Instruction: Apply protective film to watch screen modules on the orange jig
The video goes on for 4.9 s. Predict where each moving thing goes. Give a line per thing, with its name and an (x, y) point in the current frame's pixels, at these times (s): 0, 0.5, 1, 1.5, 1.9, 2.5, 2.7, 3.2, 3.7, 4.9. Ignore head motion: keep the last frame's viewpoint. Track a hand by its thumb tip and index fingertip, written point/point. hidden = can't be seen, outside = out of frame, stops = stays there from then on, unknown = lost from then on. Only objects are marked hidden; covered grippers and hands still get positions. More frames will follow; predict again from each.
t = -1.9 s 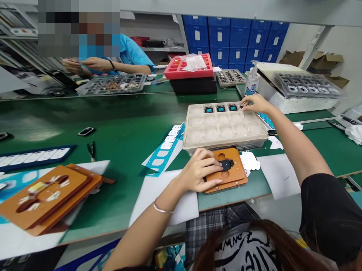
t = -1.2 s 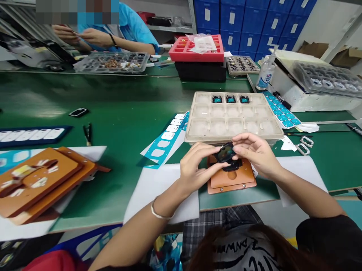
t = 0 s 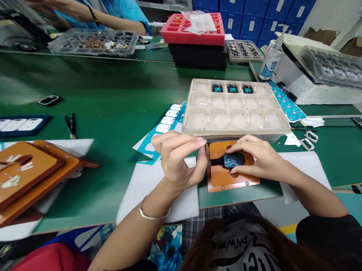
black watch screen module: (234, 160) (233, 159) (232, 162) (233, 161) (234, 161) (222, 160) (222, 163) (228, 167) (215, 156) (134, 91)
black film piece with white backing: hidden hidden hidden hidden hidden (226, 160) (227, 161) (230, 168) (261, 155) hidden
left hand: (201, 148)/(208, 144) (202, 146)/(211, 141) (190, 142)/(192, 137) (178, 133)/(179, 132) (198, 145)/(204, 137) (230, 186)/(217, 148) (229, 187)/(219, 153) (231, 191)/(229, 158) (216, 182)/(211, 158) (153, 119)/(143, 119)
right hand: (230, 171)/(226, 156) (229, 171)/(226, 157) (222, 184)/(209, 151) (209, 191)/(187, 169) (233, 175)/(233, 158) (231, 157)/(232, 148) (231, 160)/(229, 160) (230, 164)/(236, 165) (262, 141)/(261, 147) (259, 149)/(254, 144)

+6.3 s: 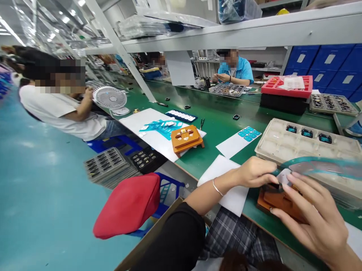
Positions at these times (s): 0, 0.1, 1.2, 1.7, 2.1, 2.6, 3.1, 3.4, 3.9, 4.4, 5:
black watch screen module: (325, 138) (325, 138) (325, 138) (325, 138) (325, 138) (325, 138) (325, 138) (325, 138) (326, 138) (329, 138) (301, 190)
blue sheet of white film pieces: (314, 166) (319, 165) (283, 148) (239, 147) (244, 149) (244, 150) (244, 150) (247, 150) (248, 152) (246, 153) (248, 151)
black film piece with white backing: (284, 178) (285, 180) (314, 173) (310, 174) (290, 183) (286, 185) (282, 191) (283, 189) (286, 191) stops
left hand: (279, 183)/(267, 181) (281, 193)/(271, 189) (266, 155)/(261, 161) (239, 143)/(229, 146) (249, 141)/(241, 141) (249, 142)/(243, 143) (249, 144)/(243, 145) (251, 140)/(247, 142) (252, 138)/(248, 141) (249, 137)/(246, 140) (252, 135)/(247, 140)
right hand: (278, 203)/(282, 186) (275, 198)/(285, 178) (324, 173)/(320, 161) (314, 179)/(316, 164) (301, 183)/(305, 180) (294, 185)/(295, 189) (291, 188)/(289, 189) (295, 186)/(290, 187) (335, 143)/(327, 136) (328, 140)/(327, 136) (299, 191)/(295, 186)

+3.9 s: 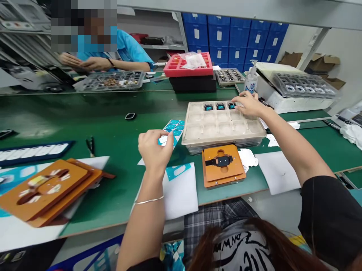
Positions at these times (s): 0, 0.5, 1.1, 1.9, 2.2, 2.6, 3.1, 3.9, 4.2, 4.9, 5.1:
black watch screen module: (232, 105) (231, 106) (229, 155) (222, 159) (222, 159) (221, 159) (220, 157) (217, 154) (212, 158) (207, 160) (207, 161)
black film piece with white backing: (223, 161) (223, 161) (223, 161) hidden hidden hidden hidden hidden (216, 162) (217, 166) (218, 169)
left hand: (171, 133)/(170, 138) (169, 134)/(169, 138) (169, 130)/(168, 138) (169, 131)/(169, 140) (169, 132)/(169, 140) (167, 132)/(169, 140) (146, 131)/(150, 138) (213, 165)/(203, 143) (221, 172)/(215, 149) (220, 173)/(211, 142) (219, 173)/(215, 146)
right hand: (238, 108)/(232, 104) (230, 108)/(230, 105) (227, 157)/(225, 154) (222, 167)/(221, 157) (223, 166)/(221, 158) (219, 170)/(213, 150) (201, 188)/(185, 169) (219, 164)/(217, 155) (218, 156)/(216, 156) (219, 161)/(214, 160) (218, 163)/(214, 161)

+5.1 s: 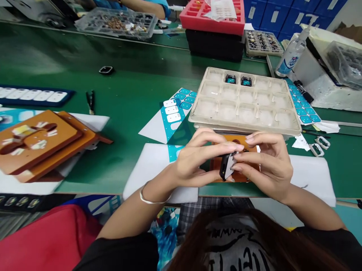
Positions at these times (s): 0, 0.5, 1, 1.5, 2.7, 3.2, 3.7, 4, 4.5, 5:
black watch screen module: (226, 166) (231, 162) (222, 150) (235, 166) (130, 104) (134, 84) stops
blue sheet of white film pieces: (174, 119) (174, 119) (174, 119) (174, 119) (174, 119) (174, 119) (177, 116) (175, 114) (226, 101) (228, 135)
black film piece with white backing: (230, 165) (250, 161) (265, 156) hidden hidden hidden hidden hidden hidden hidden
black film piece with white backing: hidden hidden hidden hidden hidden hidden hidden hidden (211, 121) (228, 151)
left hand: (235, 177)/(243, 144) (230, 168)/(242, 150) (223, 176)/(217, 152) (224, 182)/(243, 164) (146, 101)/(138, 96) (154, 109)/(152, 105) (185, 119)/(173, 108) (182, 117)/(171, 102) (198, 128)/(211, 103) (219, 158)/(235, 137)
right hand: (236, 163)/(233, 162) (243, 165)/(243, 173) (263, 148)/(261, 153) (241, 161)/(234, 153) (243, 162)/(240, 157) (253, 160)/(252, 170) (247, 164)/(248, 175) (246, 164)/(246, 174) (236, 158)/(228, 152) (222, 164)/(232, 141)

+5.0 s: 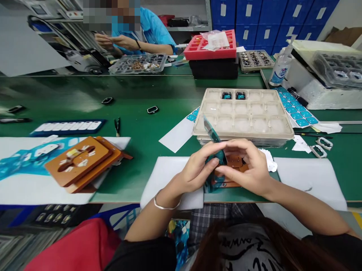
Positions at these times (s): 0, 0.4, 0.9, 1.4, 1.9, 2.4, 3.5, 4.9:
black watch screen module: (240, 96) (240, 96) (240, 96) (240, 96) (240, 96) (241, 87) (237, 159) (234, 160)
blue sheet of white film pieces: (215, 143) (210, 136) (182, 132) (181, 141) (182, 152) (183, 138) stops
black film piece with white backing: (223, 157) (246, 138) (235, 159) stops
left hand: (216, 163)/(223, 144) (187, 142)/(196, 135) (173, 131)/(174, 118) (179, 136)/(178, 132) (189, 123)/(191, 122) (204, 135)/(205, 132) (210, 137)/(206, 133) (210, 138)/(206, 134)
right hand: (218, 169)/(224, 148) (248, 139)/(248, 124) (239, 156)/(236, 156) (236, 157)/(234, 159) (252, 110)/(247, 103) (241, 94)/(238, 90) (237, 164)/(237, 157) (232, 169)/(236, 161)

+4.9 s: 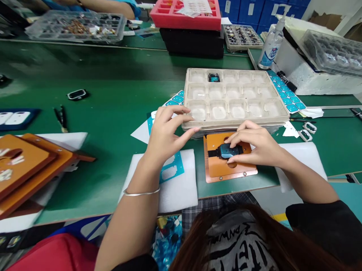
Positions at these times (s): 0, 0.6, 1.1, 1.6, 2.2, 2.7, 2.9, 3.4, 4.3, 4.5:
black watch screen module: (230, 151) (232, 149) (230, 142) (231, 140) (231, 149) (241, 130) (241, 129) (243, 129) (230, 151) (231, 151)
left hand: (199, 127)/(194, 123) (199, 128)/(194, 122) (213, 155)/(210, 150) (227, 179)/(233, 158) (201, 141)/(208, 148) (219, 167)/(227, 153) (224, 176)/(233, 155) (225, 180)/(233, 156) (196, 145)/(208, 149) (195, 144)/(208, 149)
right hand: (228, 161)/(232, 151) (227, 158)/(224, 146) (228, 151)/(226, 138) (229, 148)/(230, 138) (228, 158)/(228, 150) (235, 140)/(238, 130) (236, 138)/(240, 129) (238, 137)/(241, 123) (228, 162)/(224, 149) (227, 162)/(224, 149)

